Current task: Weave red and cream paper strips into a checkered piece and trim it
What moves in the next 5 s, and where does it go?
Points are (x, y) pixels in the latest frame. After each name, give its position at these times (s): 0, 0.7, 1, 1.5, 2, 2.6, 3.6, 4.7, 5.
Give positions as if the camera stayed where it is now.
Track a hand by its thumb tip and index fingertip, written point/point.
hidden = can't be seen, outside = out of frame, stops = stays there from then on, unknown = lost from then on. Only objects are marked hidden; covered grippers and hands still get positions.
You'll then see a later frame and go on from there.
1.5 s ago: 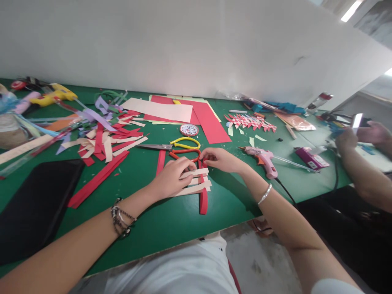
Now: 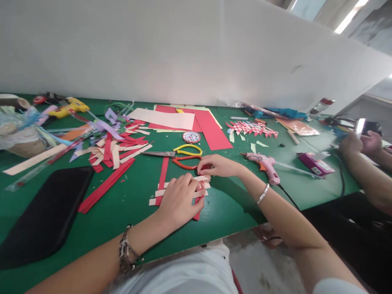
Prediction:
cream paper strip: (195, 180) (200, 179) (200, 179) (185, 183) stops
cream paper strip: (163, 193) (163, 193) (203, 186) (197, 188) (183, 189) stops
cream paper strip: (158, 201) (156, 201) (203, 194) (189, 195) (187, 196) (187, 196) (187, 196) (181, 196) (183, 198)
left hand: (200, 196)/(197, 193) (195, 192)/(199, 188) (196, 194)/(198, 184) (189, 223)/(200, 198) (189, 248)/(198, 209) (190, 254)/(201, 214) (191, 254)/(198, 211) (174, 207)/(175, 179) (180, 208)/(179, 181)
right hand: (202, 172)/(199, 176) (200, 172)/(200, 175) (197, 171)/(199, 174) (202, 173)/(200, 174) (197, 165)/(201, 168) (208, 171)/(206, 170) (203, 172)/(202, 168) (198, 168)/(194, 166) (194, 169)/(190, 169)

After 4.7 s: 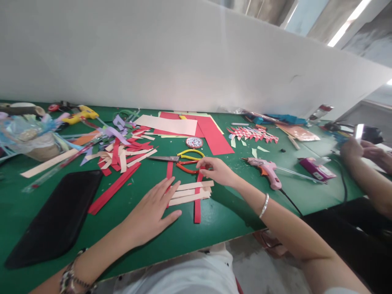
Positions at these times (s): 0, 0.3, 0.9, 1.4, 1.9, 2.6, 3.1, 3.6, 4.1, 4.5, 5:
red paper strip: (198, 193) (198, 195) (187, 200) (182, 197) (177, 194) (177, 183) stops
cream paper strip: (192, 185) (192, 185) (195, 192) (192, 190) (190, 192) (189, 192) (180, 190) (177, 191) (178, 190) stops
cream paper strip: (187, 193) (189, 193) (192, 198) (190, 202) (188, 202) (188, 201) (181, 199) stops
cream paper strip: (186, 199) (188, 200) (189, 204) (189, 210) (188, 208) (187, 208) (179, 206) (186, 205) (186, 205) stops
left hand: (179, 210)/(180, 183) (185, 210)/(184, 184) (188, 213)/(184, 185) (185, 211)/(184, 190) (182, 213)/(184, 192) (178, 208)/(182, 190) (158, 210)/(163, 191) (163, 210)/(171, 191) (168, 214)/(175, 194) (162, 201)/(162, 192) (161, 194)/(165, 197)
right hand: (201, 171)/(198, 170) (198, 172)/(194, 173) (189, 175)/(185, 177) (188, 174)/(181, 175) (184, 172)/(178, 172) (183, 164)/(175, 163) (184, 213)/(180, 193) (181, 212)/(175, 193) (180, 211)/(175, 194) (182, 212)/(178, 194) (192, 213)/(188, 201)

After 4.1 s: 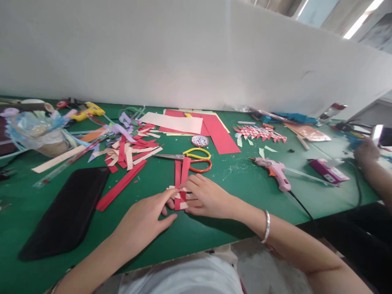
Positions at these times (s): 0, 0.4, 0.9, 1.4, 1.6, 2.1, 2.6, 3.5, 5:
red paper strip: (184, 181) (184, 181) (184, 181) (184, 181) (184, 181) (184, 181) (184, 181) (192, 181) (194, 181)
red paper strip: (178, 183) (178, 183) (178, 183) (178, 183) (178, 183) (178, 183) (178, 183) (185, 181) (187, 183)
cream paper strip: (186, 189) (188, 190) (189, 190) (190, 189) (190, 189) (190, 190) (190, 189) (195, 191) (194, 191)
cream paper strip: (189, 197) (189, 197) (189, 198) (194, 198) (194, 197) (197, 199) stops
cream paper strip: (192, 204) (195, 204) (195, 205) (198, 204) stops
left hand: (174, 212)/(181, 193) (168, 200)/(167, 191) (168, 192)/(170, 196) (174, 195)/(172, 202) (175, 200)/(173, 204) (183, 204)/(184, 206) (175, 203)/(173, 182) (185, 210)/(191, 194) (184, 202)/(187, 190)
right hand: (186, 210)/(181, 193) (188, 211)/(184, 193) (198, 212)/(194, 200) (196, 210)/(193, 198) (196, 210)/(194, 197) (194, 210)/(195, 198) (196, 213)/(194, 194) (193, 212)/(191, 195) (193, 210)/(190, 194)

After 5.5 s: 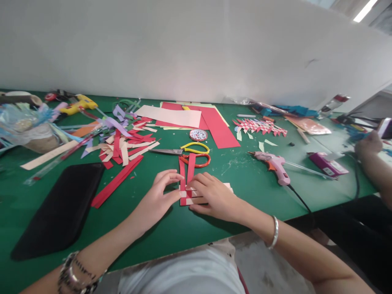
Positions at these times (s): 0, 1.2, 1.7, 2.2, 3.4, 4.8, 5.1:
red paper strip: (190, 177) (187, 178) (180, 181) (164, 193) (163, 186) (167, 185) (169, 184)
red paper strip: (183, 180) (181, 178) (174, 181) (155, 188) (157, 188) (159, 186) (161, 184)
cream paper strip: (193, 188) (191, 188) (211, 182) (194, 182) (181, 191) (175, 190) (173, 194)
cream paper strip: (197, 194) (195, 194) (190, 197) (168, 206) (184, 197) (179, 197) (177, 200)
cream paper strip: (200, 200) (198, 200) (193, 204) (174, 211) (187, 204) (184, 201) (182, 205)
left hand: (182, 191)/(183, 182) (185, 203)/(185, 190) (181, 209)/(179, 198) (163, 216)/(161, 207) (165, 214)/(166, 203) (166, 214)/(164, 197) (166, 216)/(164, 197)
right hand: (190, 207)/(189, 192) (189, 206)/(187, 193) (186, 210)/(180, 200) (168, 222)/(163, 208) (160, 173)/(154, 166) (172, 215)/(166, 190) (173, 214)/(168, 195)

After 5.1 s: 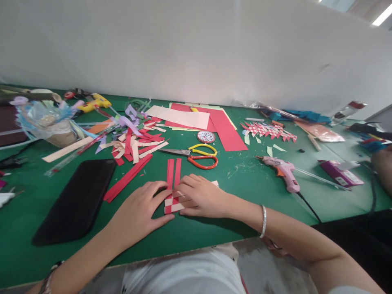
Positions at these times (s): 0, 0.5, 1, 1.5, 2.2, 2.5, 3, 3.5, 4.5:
cream paper strip: (181, 193) (207, 179) (211, 185) (209, 182) (209, 182) (208, 179) (209, 178) stops
left hand: (174, 214)/(171, 196) (174, 212)/(171, 193) (171, 214)/(161, 207) (173, 212)/(164, 207) (171, 213)/(170, 211) (168, 204)/(166, 203) (174, 207)/(169, 203) (177, 206)/(169, 204) (177, 206)/(171, 200)

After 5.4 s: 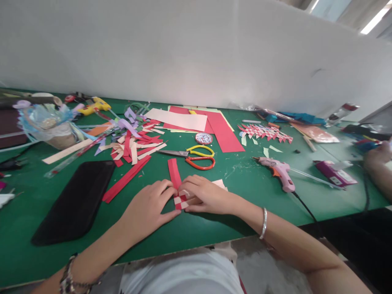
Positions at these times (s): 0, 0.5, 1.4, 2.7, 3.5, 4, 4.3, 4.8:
left hand: (180, 207)/(175, 198) (175, 212)/(182, 205) (163, 235)/(182, 211) (165, 243)/(184, 207) (164, 253)/(184, 204) (165, 255)/(184, 204) stops
right hand: (185, 211)/(181, 197) (183, 210)/(183, 199) (183, 210)/(181, 198) (199, 209)/(193, 206) (195, 207)/(188, 192) (184, 208)/(181, 194) (186, 206)/(181, 194) (188, 203)/(183, 195)

